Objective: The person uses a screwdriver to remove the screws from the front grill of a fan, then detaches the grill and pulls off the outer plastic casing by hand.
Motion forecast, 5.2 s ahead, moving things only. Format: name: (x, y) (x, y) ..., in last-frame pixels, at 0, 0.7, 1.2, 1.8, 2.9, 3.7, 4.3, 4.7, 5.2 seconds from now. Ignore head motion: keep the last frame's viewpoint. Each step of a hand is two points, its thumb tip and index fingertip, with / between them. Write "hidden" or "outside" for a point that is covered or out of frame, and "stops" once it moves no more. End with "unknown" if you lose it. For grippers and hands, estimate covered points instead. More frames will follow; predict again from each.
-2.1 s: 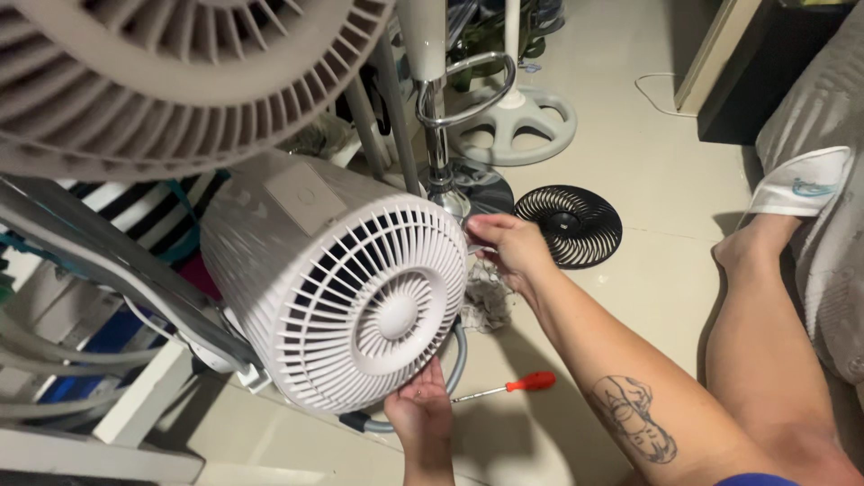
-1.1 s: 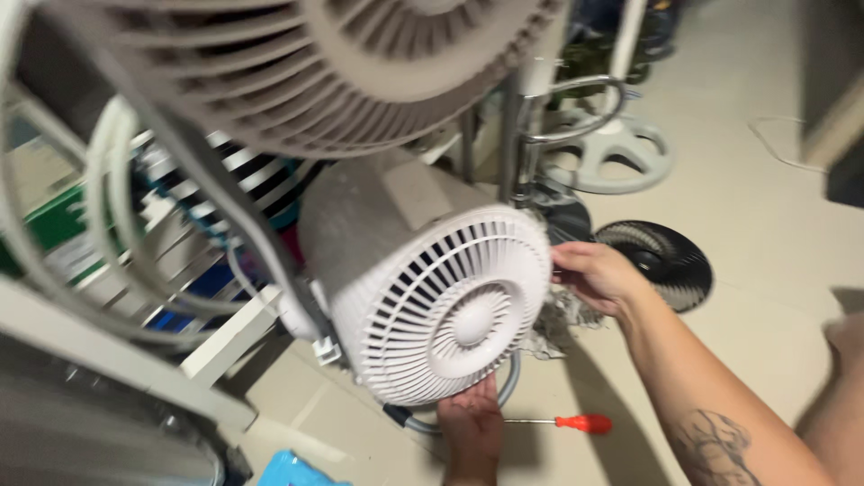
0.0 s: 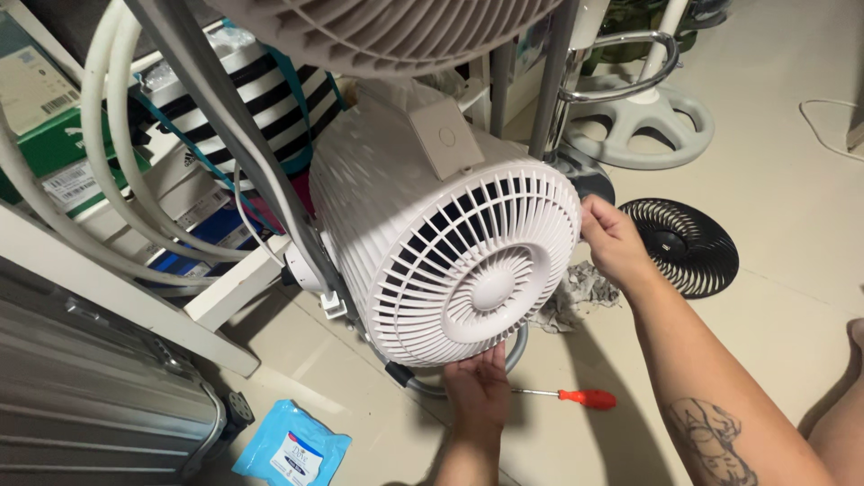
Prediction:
left hand: (454, 343)/(473, 324) (457, 344)/(475, 324) (462, 343)/(476, 321) (459, 339)/(477, 319) (434, 342)/(463, 326) (495, 381)/(548, 336) (499, 399)/(499, 384) (373, 365)/(378, 359) (368, 341)/(370, 335)
right hand: (577, 211)/(574, 228) (582, 223)/(578, 233) (578, 224)/(574, 233) (577, 221)/(576, 237) (605, 292)/(612, 249) outside/(561, 459) (525, 436)/(529, 423) (470, 428)/(476, 402) (466, 400)/(469, 378)

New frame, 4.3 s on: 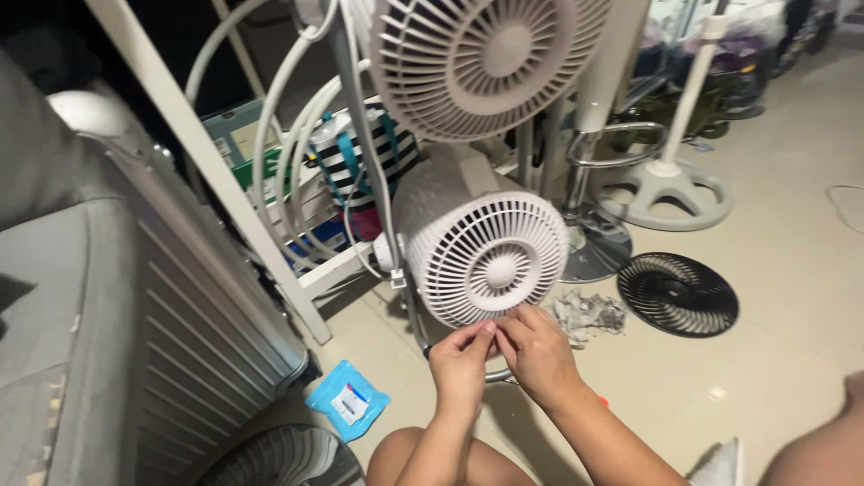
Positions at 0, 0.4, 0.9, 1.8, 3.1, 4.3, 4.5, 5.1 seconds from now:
left hand: (487, 327)/(490, 322) (415, 310)/(418, 309) (414, 303)/(415, 300) (420, 300)/(415, 289) (415, 301)/(409, 292) stops
right hand: (494, 333)/(497, 325) (465, 331)/(471, 317) (467, 323)/(470, 312) (434, 291)/(423, 265) (428, 299)/(418, 286) stops

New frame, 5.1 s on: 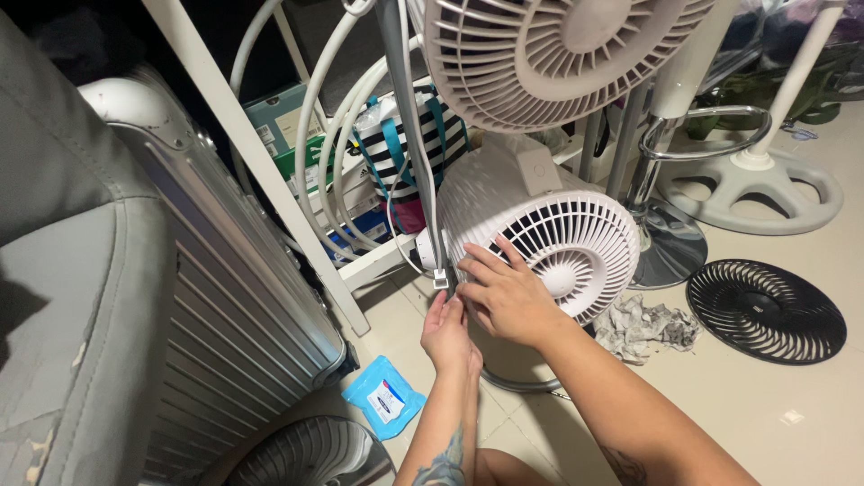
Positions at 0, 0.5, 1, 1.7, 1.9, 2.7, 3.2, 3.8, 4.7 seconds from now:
white double-head fan: (537, 240) (537, 240) (541, 254) (541, 284) (535, 302) (527, 257) (564, 257) (518, 232) (542, 245)
left hand: (457, 300)/(446, 290) (493, 311)/(455, 278) (558, 352)/(546, 283) (531, 394)/(525, 313) (532, 397)/(521, 315) (523, 285)/(485, 225) (408, 446)/(394, 415) (571, 225)/(543, 178) (573, 266)/(548, 187)
right hand: (477, 307)/(465, 293) (507, 332)/(481, 292) (580, 362)/(602, 288) (539, 395)/(559, 318) (553, 407)/(567, 329) (644, 323)/(661, 274) (529, 261)/(546, 203) (563, 269)/(581, 181) (617, 437)/(602, 415)

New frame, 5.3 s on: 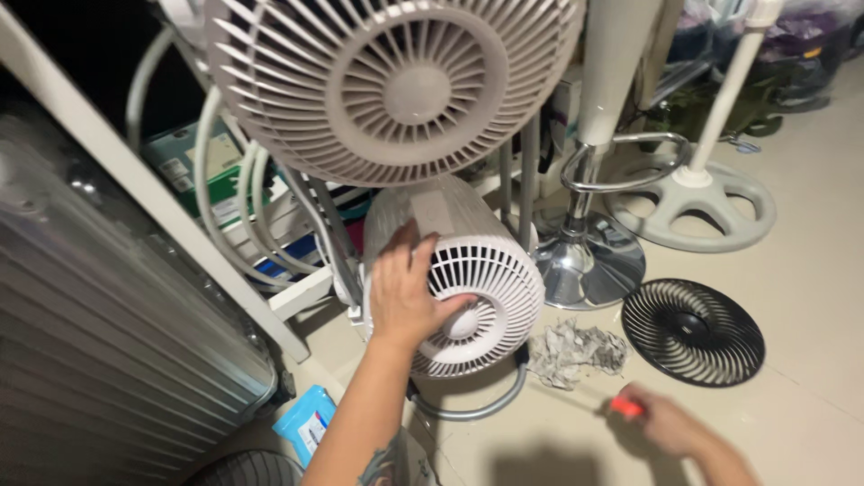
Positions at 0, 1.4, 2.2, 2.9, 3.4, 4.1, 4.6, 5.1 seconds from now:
red-handled screwdriver: (614, 404) (631, 260) (632, 258) (634, 254) (623, 247) (629, 255) (635, 241) (627, 253)
left hand: (473, 301)/(433, 237) (536, 279)/(531, 281) (539, 277)/(533, 280) (540, 275)/(533, 278) (543, 275)/(534, 279) (549, 275)/(542, 280) (530, 279)/(533, 274) (532, 280)/(535, 273)
right hand: (632, 419)/(617, 408) (634, 271)/(628, 257) (635, 270)/(630, 253) (637, 266)/(632, 250) (625, 258)/(618, 244) (652, 263)/(636, 244) (651, 233)/(653, 222) (659, 226)/(655, 233)

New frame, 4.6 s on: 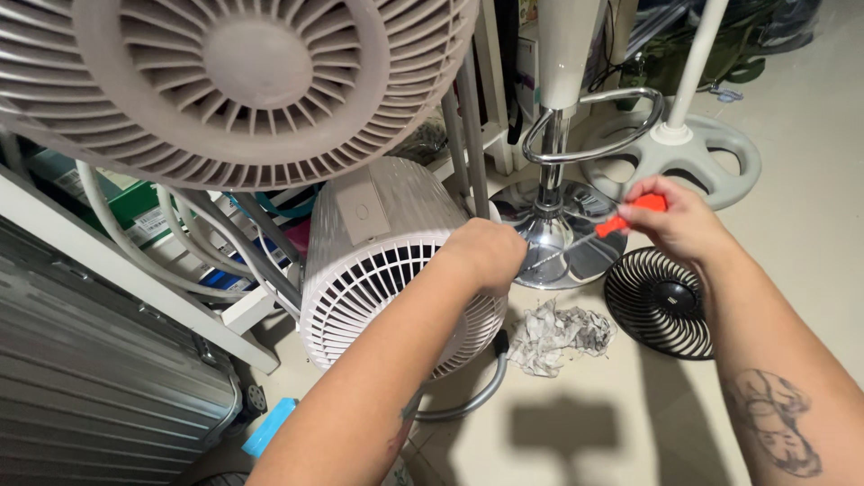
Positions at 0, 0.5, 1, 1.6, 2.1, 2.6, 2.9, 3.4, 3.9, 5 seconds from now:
red-handled screwdriver: (605, 228) (600, 240) (601, 239) (600, 230) (603, 242) (599, 228) (600, 233) (605, 246) (603, 240) (606, 237)
left hand: (493, 276)/(496, 269) (494, 276)/(498, 268) (495, 274)/(500, 268) (497, 272)/(502, 268) (498, 275)/(506, 270) (497, 273)/(503, 271) (496, 273)/(503, 270) (495, 280)/(501, 274) (508, 265)/(509, 268) (509, 265)/(510, 270)
right hand: (627, 215)/(629, 201) (637, 205)/(632, 213) (633, 204)/(639, 222) (640, 199)/(632, 207) (631, 203)/(627, 221) (633, 198)/(626, 209) (639, 205)/(632, 215) (640, 199)/(634, 225) (637, 196)/(636, 222) (649, 202)/(631, 221)

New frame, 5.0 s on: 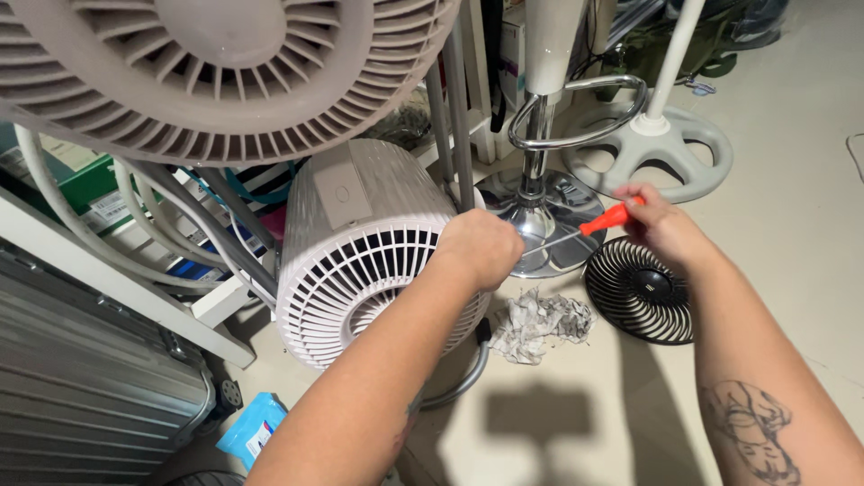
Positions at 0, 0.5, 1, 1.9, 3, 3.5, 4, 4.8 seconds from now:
red-handled screwdriver: (589, 227) (590, 226) (585, 239) (584, 231) (624, 307) (400, 414) (300, 442) (167, 447)
left hand: (494, 255)/(495, 260) (493, 258)/(495, 263) (495, 256)/(494, 263) (496, 254)/(495, 262) (477, 324)/(475, 300) (344, 406)/(342, 371) (325, 439)/(337, 428) (156, 458)/(180, 459)
right hand: (631, 192)/(613, 211) (626, 193)/(627, 216) (616, 206)/(613, 230) (620, 209)/(616, 216) (665, 300)/(651, 323) (446, 415)/(425, 439) (325, 470)/(301, 472) unknown

